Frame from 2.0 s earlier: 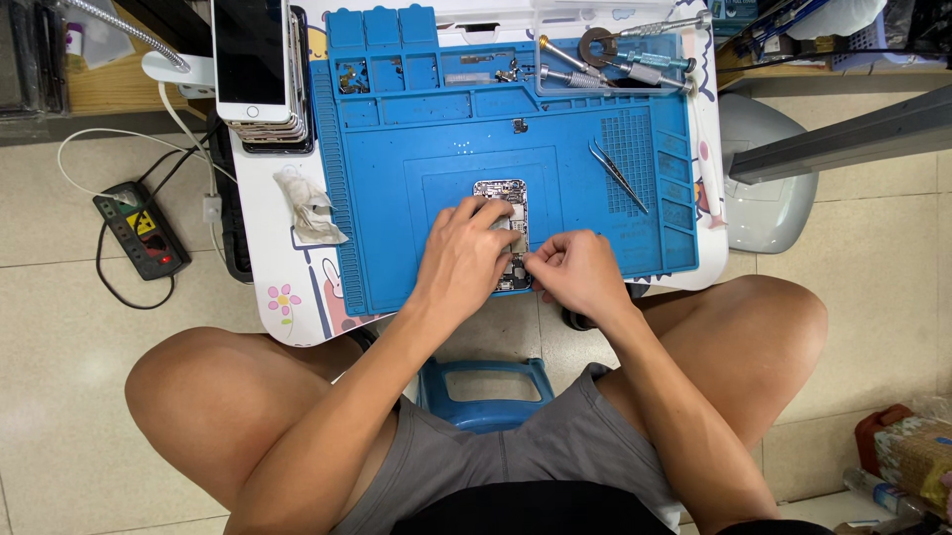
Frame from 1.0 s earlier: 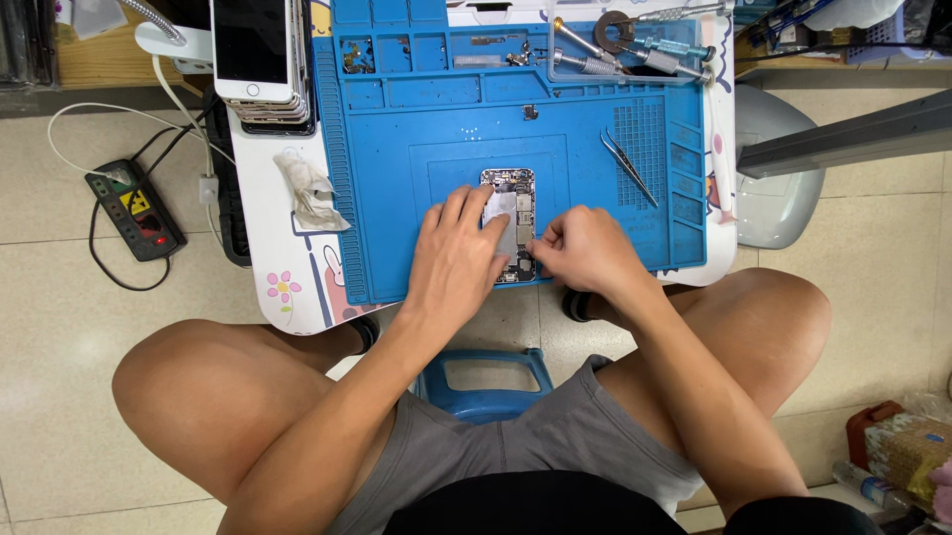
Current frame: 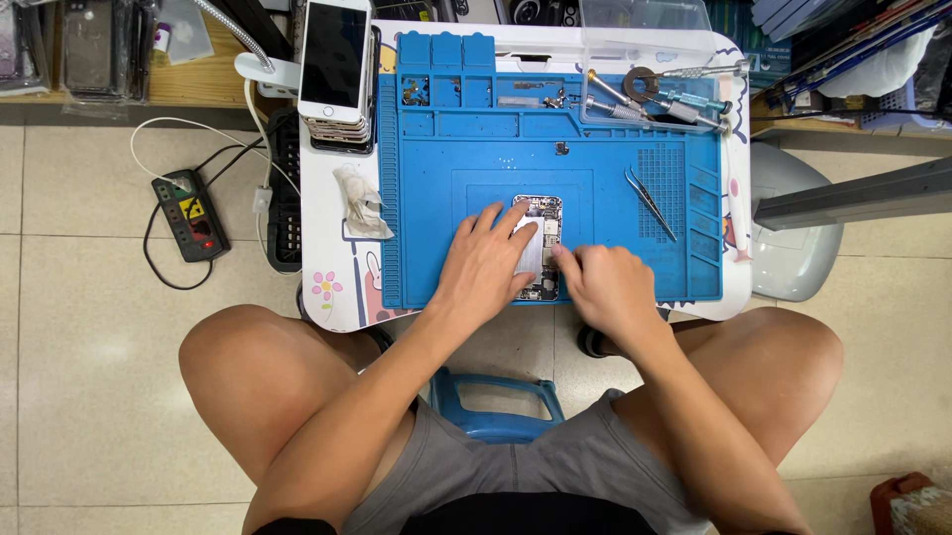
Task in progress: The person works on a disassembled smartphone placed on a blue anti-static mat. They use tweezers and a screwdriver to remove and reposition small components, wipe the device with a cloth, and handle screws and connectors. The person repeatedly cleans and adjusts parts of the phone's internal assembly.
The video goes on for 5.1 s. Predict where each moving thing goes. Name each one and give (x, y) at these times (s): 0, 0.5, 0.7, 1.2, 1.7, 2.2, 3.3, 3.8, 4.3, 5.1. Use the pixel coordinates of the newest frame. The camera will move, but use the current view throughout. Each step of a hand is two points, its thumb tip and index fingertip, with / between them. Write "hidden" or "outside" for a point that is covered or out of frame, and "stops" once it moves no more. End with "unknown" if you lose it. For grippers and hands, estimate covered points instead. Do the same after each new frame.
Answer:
opened smartphone chassis: (537, 248) (523, 247) stops
crumpled white cloth: (361, 205) (361, 205) (361, 205) (361, 205) (361, 205) (361, 205) (367, 211) (481, 221) (518, 245) (517, 265)
small black-handled pry tool: hidden hidden hidden hidden hidden hidden (566, 196) (541, 231) hidden hidden
left hand: (526, 277)/(533, 229) (512, 243)/(523, 208) (504, 252)/(512, 215) (482, 273)/(492, 232) (484, 274)/(487, 234) (481, 273)/(489, 231) (373, 214)/(368, 200) (470, 208)/(483, 210) (509, 223)/(528, 232) (527, 250)/(529, 253)
right hand: (553, 261)/(575, 285) (506, 294)/(556, 222) (527, 299)/(545, 227) (541, 260)/(532, 223) (536, 88)/(532, 89) (537, 93)/(537, 90) (567, 203)/(559, 191) (549, 233)/(544, 231) (539, 233)/(534, 233) (558, 251)/(552, 258)

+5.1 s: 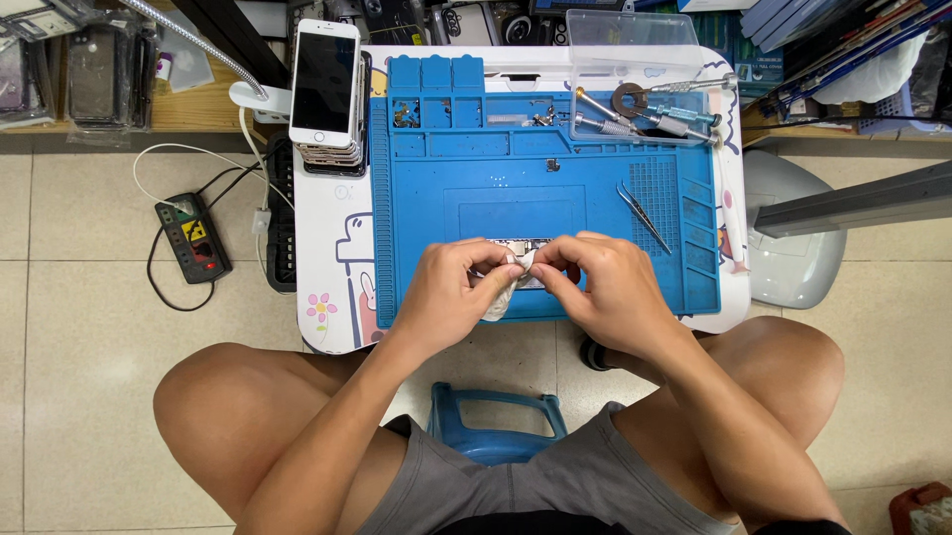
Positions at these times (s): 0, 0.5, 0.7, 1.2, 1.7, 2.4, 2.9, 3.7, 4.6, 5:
crumpled white cloth: (506, 282) (489, 250) (515, 269) (510, 284) (381, 197) (509, 268) (507, 296) (496, 323) (399, 244) (361, 214)
small black-handled pry tool: hidden (549, 246) (532, 257) (540, 249) (548, 241) hidden hidden hidden (534, 259) (530, 261)
left hand: (515, 267)/(518, 270) (481, 232)/(491, 230) (512, 252)/(522, 251) (513, 258)/(526, 267) (384, 214)/(385, 208) (510, 264)/(511, 243) (507, 274)/(521, 275) (504, 300)/(518, 303) (404, 227)/(393, 219) (483, 288)/(486, 248)
right hand: (546, 268)/(540, 274) (558, 248)/(547, 258) (540, 257)/(530, 264) (535, 262)/(524, 268) (556, 249)/(547, 245) (529, 277)/(522, 268) (537, 281)/(525, 278) (525, 301)/(536, 320) (546, 250)/(548, 268) (542, 266)/(535, 262)

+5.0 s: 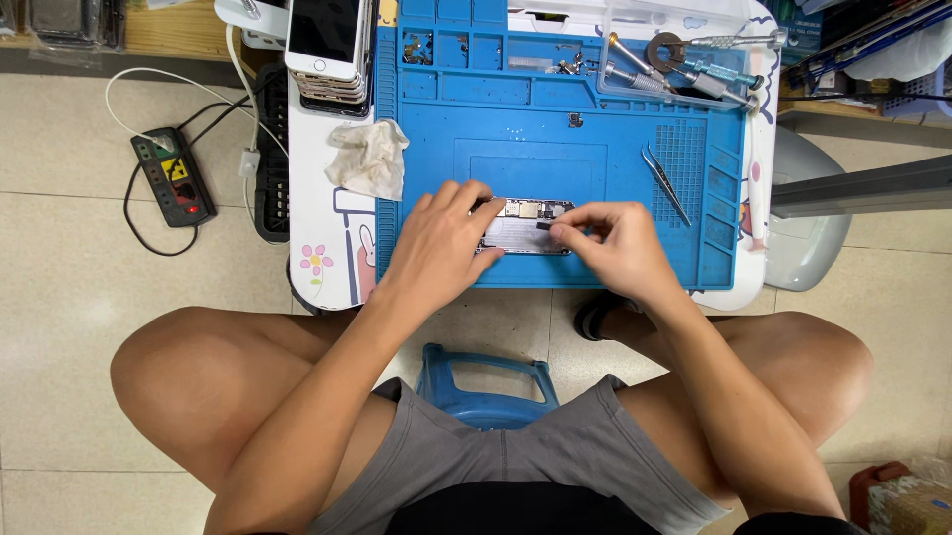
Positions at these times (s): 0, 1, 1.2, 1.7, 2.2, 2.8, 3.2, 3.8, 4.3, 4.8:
small black-handled pry tool: (546, 226) (523, 237) (521, 237) (520, 237) (517, 238) (513, 237) (514, 236) (520, 225) stops
right hand: (559, 232)/(551, 227) (534, 234)/(537, 243) (534, 233)/(536, 244) (534, 231)/(537, 243) (531, 231)/(535, 243) (528, 232)/(532, 244) (528, 232)/(532, 243) (530, 226)/(523, 229) (525, 224)/(523, 211) (517, 221)/(518, 213)

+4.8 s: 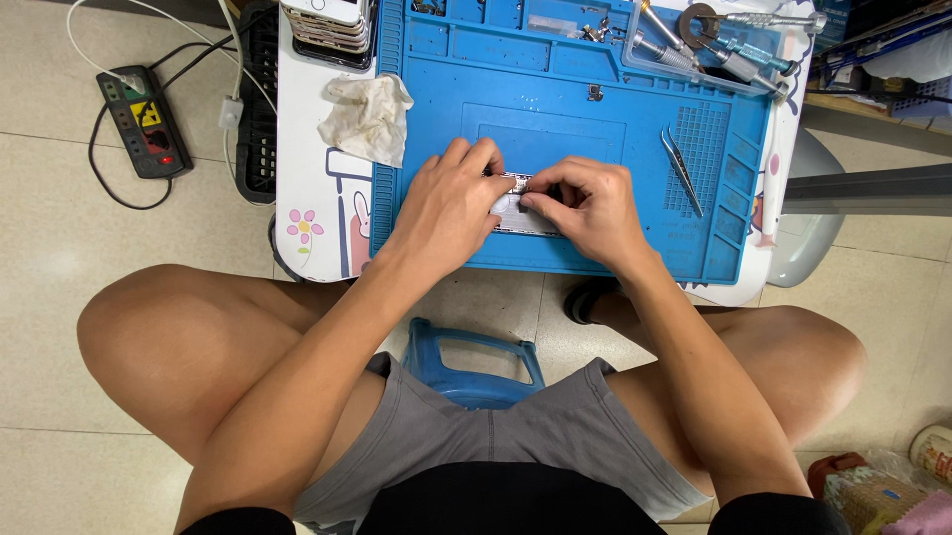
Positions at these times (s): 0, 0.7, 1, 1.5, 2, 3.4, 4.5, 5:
small black-handled pry tool: (522, 199) (521, 201) (520, 201) (520, 200) (522, 191) (552, 200) stops
right hand: (527, 196)/(528, 187) (526, 193)/(529, 188) (527, 195)/(529, 189) (529, 195)/(530, 189) (535, 192)/(535, 184) (563, 194)/(562, 186) stops

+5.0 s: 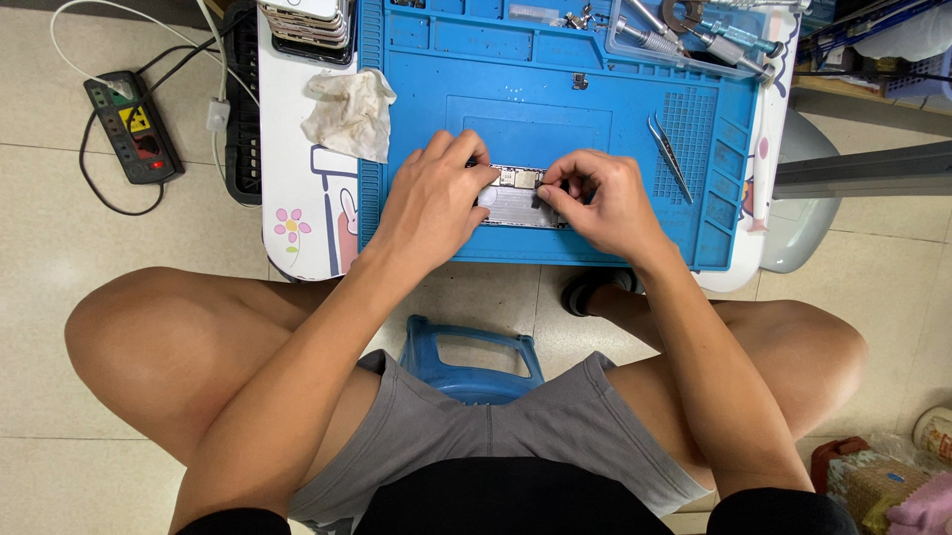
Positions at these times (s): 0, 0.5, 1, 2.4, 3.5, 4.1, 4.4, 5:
small black-handled pry tool: (537, 198) (535, 197) (533, 197) (540, 206) (546, 209) (543, 210) (560, 192) (681, 208)
left hand: (477, 213)/(490, 181) (477, 212)/(490, 181) (476, 212)/(490, 182) (476, 213)/(490, 183) (475, 212)/(489, 182) (477, 213)/(489, 182) (489, 219)/(493, 175) (503, 197)/(516, 189)
right hand: (549, 190)/(549, 182) (547, 189)/(547, 183) (545, 189)/(544, 184) (554, 203)/(551, 195) (558, 204)/(556, 198) (554, 206)/(554, 198) (574, 184)/(575, 176) (694, 202)/(704, 202)

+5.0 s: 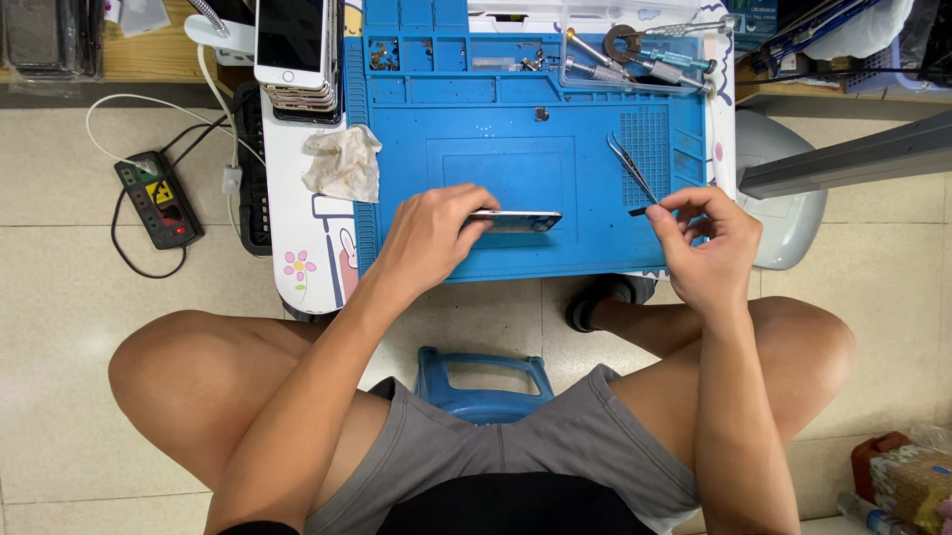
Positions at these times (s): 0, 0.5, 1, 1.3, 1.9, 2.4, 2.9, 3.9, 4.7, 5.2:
opened smartphone chassis: (503, 221) (491, 189) (493, 196) (477, 172) (483, 210) (501, 203) (501, 201) (502, 202) (517, 205) (516, 204)
small black-handled pry tool: (641, 211) (637, 204) (633, 202) (646, 186) (672, 151) (661, 154) (716, 147) (691, 129) stops
curved metal tweezers: (632, 171) (632, 171) (632, 171) (632, 171) (632, 171) (632, 171) (632, 171) (632, 171) (642, 147) (657, 155)
left hand: (482, 220)/(492, 211) (487, 197)/(487, 199) (488, 198)/(487, 199) (464, 181)/(467, 168) (471, 194)/(480, 185) (495, 187)/(492, 174) (483, 196)/(489, 178) (484, 193)/(495, 182) (503, 210)/(506, 192) (530, 247)/(526, 204)
right hand: (653, 205)/(662, 203) (649, 198)/(656, 201) (646, 197)/(653, 199) (665, 180)/(676, 167) (686, 161)/(684, 151) (678, 157)/(669, 150) (734, 157)/(723, 147) (661, 147)/(666, 149) (643, 157)/(651, 154) (635, 149)/(636, 146)

